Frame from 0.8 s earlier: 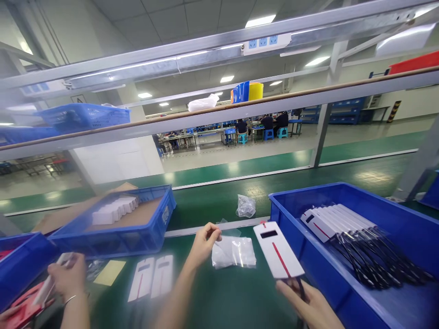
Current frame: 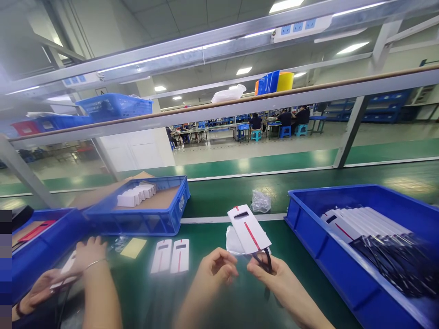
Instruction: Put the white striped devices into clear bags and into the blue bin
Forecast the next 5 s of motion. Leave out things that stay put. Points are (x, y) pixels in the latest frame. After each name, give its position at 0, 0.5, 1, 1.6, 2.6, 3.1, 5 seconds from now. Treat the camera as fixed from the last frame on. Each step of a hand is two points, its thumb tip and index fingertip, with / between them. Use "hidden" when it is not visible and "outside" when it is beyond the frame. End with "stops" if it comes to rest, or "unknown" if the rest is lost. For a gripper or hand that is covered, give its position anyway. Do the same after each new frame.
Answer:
white red-striped device with black cable: (248, 228) (250, 237) (250, 238) (248, 238) (255, 237) (253, 242) hidden
clear plastic bag: (240, 277) (246, 281) (247, 283) (251, 288) (248, 278) (256, 285) hidden
left hand: (236, 262)/(235, 265) (244, 266)/(241, 278) (244, 267)/(241, 279) (249, 277)/(246, 291) (244, 269)/(242, 272) (260, 280)/(260, 291) (216, 258)/(218, 254)
right hand: (247, 261)/(256, 275) (252, 271)/(256, 283) (253, 271)/(256, 283) (251, 271)/(258, 285) (252, 276)/(264, 287) (256, 277)/(265, 287) unknown

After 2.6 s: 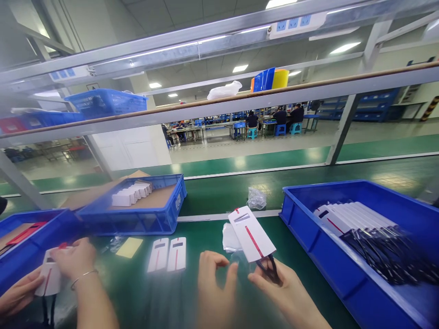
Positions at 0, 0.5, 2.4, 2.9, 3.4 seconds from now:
white red-striped device with black cable: (251, 233) (248, 238) hidden hidden (251, 255)
clear plastic bag: (244, 272) (251, 279) hidden hidden (266, 282)
left hand: (240, 264)/(238, 267) (256, 274)/(256, 285) (212, 255)/(214, 251) (235, 267)/(235, 257) (249, 269)/(246, 256)

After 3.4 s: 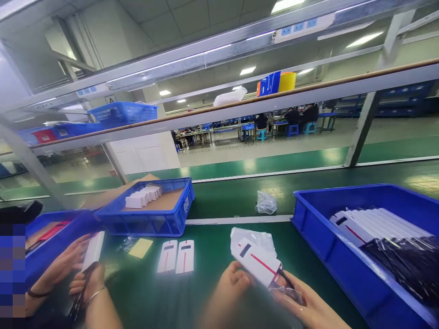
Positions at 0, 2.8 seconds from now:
white red-striped device with black cable: (258, 261) (294, 295)
left hand: (256, 275)/(254, 262) outside
right hand: (273, 286)/(262, 268) outside/(295, 325)

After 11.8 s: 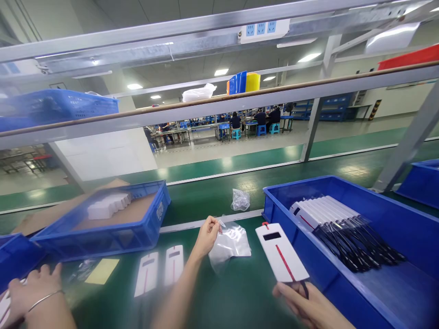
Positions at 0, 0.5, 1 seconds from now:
clear plastic bag: (225, 245) (233, 256) (225, 246)
left hand: (219, 223)/(219, 229) (226, 238)/(224, 244) (220, 226)/(224, 230)

